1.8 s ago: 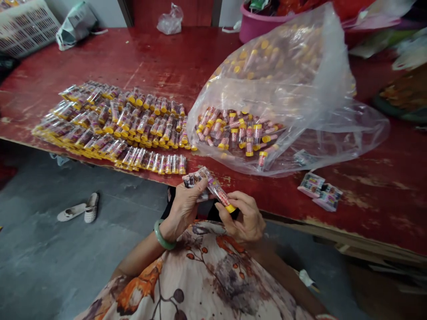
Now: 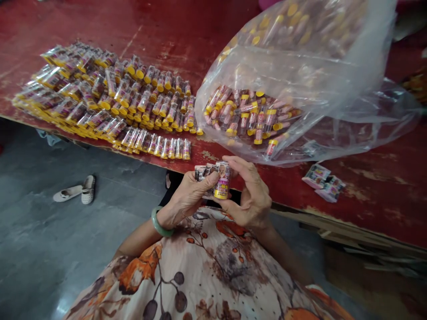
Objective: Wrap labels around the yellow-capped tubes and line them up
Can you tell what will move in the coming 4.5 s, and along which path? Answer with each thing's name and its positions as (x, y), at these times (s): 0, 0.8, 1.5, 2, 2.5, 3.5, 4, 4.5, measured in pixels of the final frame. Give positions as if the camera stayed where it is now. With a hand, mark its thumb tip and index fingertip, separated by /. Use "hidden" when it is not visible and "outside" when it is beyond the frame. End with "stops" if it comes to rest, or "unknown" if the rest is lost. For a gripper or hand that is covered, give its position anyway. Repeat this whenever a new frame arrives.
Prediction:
stack of printed label sleeves: (204, 173) (200, 174) (197, 176) (110, 130) (135, 143) (192, 163) stops
yellow-capped tube: (223, 180) (220, 177) (215, 177) (125, 134) hidden hidden hidden hidden
yellow-capped tube: hidden hidden hidden hidden hidden (225, 162) (236, 171) (228, 187)
left hand: (220, 174)/(224, 179) (218, 174)/(222, 172) (212, 172)/(217, 176) (133, 131)/(130, 140) (140, 130)/(145, 138) (207, 158)/(206, 157) stops
right hand: (221, 196)/(230, 163) (226, 192)/(226, 177) (218, 190)/(220, 176) (218, 193)/(220, 181) (230, 114)/(221, 114) (211, 165)/(217, 156) (234, 177)/(226, 163) (226, 189)/(227, 183)

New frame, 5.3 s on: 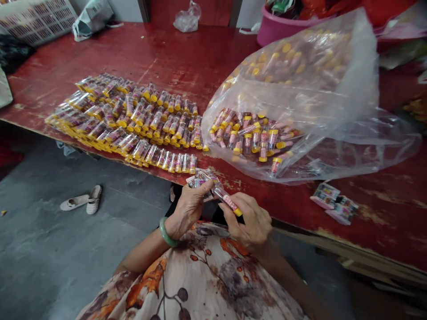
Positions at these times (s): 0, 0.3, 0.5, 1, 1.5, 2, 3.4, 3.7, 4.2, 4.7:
stack of printed label sleeves: (197, 183) (199, 184) (200, 184) (208, 190) (208, 190) (209, 193) (212, 196) (209, 196) (169, 182) (162, 178)
yellow-capped tube: (228, 199) (226, 198) (221, 190) (226, 186) (226, 187) (226, 190) (230, 199) (227, 200) (181, 140) (161, 114)
left hand: (213, 180)/(210, 177) (218, 184)/(214, 180) (218, 184)/(214, 181) (229, 197)/(228, 193) (226, 194)/(229, 192) (229, 199)/(230, 196) (229, 205)/(228, 202) (226, 205)/(226, 202) (179, 178)/(181, 179) (172, 172)/(171, 172)

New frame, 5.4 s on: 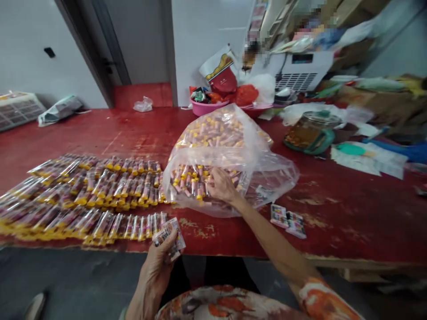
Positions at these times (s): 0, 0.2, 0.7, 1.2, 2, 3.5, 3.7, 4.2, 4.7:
stack of printed label sleeves: (168, 236) (177, 222) (192, 232) (184, 240) (179, 249) (184, 258) (186, 259) (142, 250) hidden
yellow-capped tube: hidden (219, 214) (228, 233) (225, 259) (210, 259) (201, 250) (203, 252) (157, 242) (72, 189)
left hand: (178, 230)/(173, 225) (189, 220)/(184, 215) (206, 227)/(199, 223) (198, 232)/(198, 228) (198, 245)/(195, 240) (205, 262)/(206, 260) (205, 263)/(207, 262) (159, 243)/(161, 246) (82, 192)/(78, 193)
right hand: (209, 186)/(207, 182) (210, 214)/(210, 207) (224, 238)/(220, 224) (223, 263)/(222, 251) (209, 269)/(206, 264) (214, 266)/(205, 260) (214, 266)/(205, 263) (203, 268)/(198, 268) (204, 266)/(201, 268)

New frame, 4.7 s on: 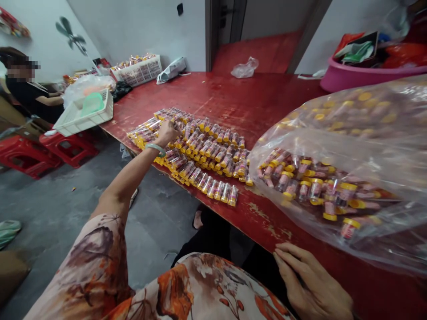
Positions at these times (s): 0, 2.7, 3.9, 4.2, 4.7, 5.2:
stack of printed label sleeves: hidden hidden (255, 204) (251, 205) (246, 206) (244, 204)
yellow-capped tube: hidden hidden (290, 244) (287, 244) (288, 245) (301, 248)
right hand: (278, 255)/(275, 253) (290, 190)/(279, 186) (273, 221)/(274, 229) (271, 221)/(272, 231) (270, 221)/(271, 229) (309, 246)/(300, 236)

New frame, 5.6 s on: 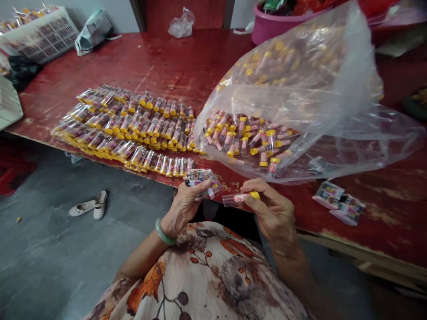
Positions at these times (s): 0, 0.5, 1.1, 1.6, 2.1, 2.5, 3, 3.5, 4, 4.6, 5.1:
stack of printed label sleeves: (198, 179) (200, 179) (209, 188) (209, 191) (196, 184) (197, 182) (198, 184) (198, 188) (198, 189) hidden hidden
yellow-capped tube: (241, 198) (245, 202) (236, 213) (230, 216) (232, 209) (236, 202) (242, 213) (245, 214) (235, 213) (221, 209) (231, 205)
left hand: (214, 180)/(209, 176) (216, 179)/(212, 175) (226, 190)/(219, 186) (221, 195)/(215, 192) (209, 186)/(203, 193) (216, 184)/(204, 189) (215, 183)/(206, 188) (215, 190)/(212, 188) (212, 187)/(210, 186) unknown
right hand: (245, 197)/(243, 193) (247, 204)/(251, 197) (235, 201)/(232, 199) (226, 206)/(224, 206) (223, 197)/(225, 202) (236, 204)/(235, 199) (235, 215)/(238, 207) (239, 214)/(241, 210) (231, 219)/(230, 212) (219, 220)/(225, 216) (218, 221)/(238, 208)

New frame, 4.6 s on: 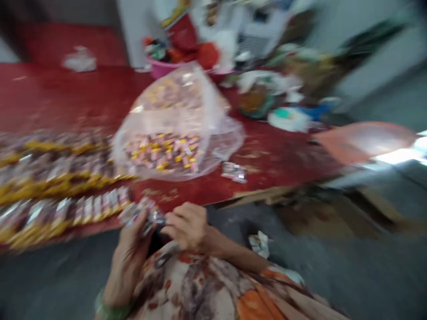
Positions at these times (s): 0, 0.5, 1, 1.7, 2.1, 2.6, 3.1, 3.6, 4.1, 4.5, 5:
stack of printed label sleeves: hidden hidden (154, 204) (164, 198) (168, 200) (158, 195) (152, 198) (152, 205) (146, 208) (146, 209) (149, 206)
yellow-capped tube: (162, 222) (171, 213) (183, 207) (194, 210) (190, 206) (195, 199) (196, 207) (186, 215) (182, 217) (185, 215) (190, 214)
right hand: (163, 233)/(168, 227) (164, 235)/(178, 213) (180, 208)/(183, 205) (182, 199)/(180, 198) (179, 196)/(180, 198) (182, 190)/(185, 191) (195, 210)/(192, 204) (185, 221)/(183, 213) (182, 224)/(177, 218) (184, 221)/(181, 214) (189, 216)/(187, 211)

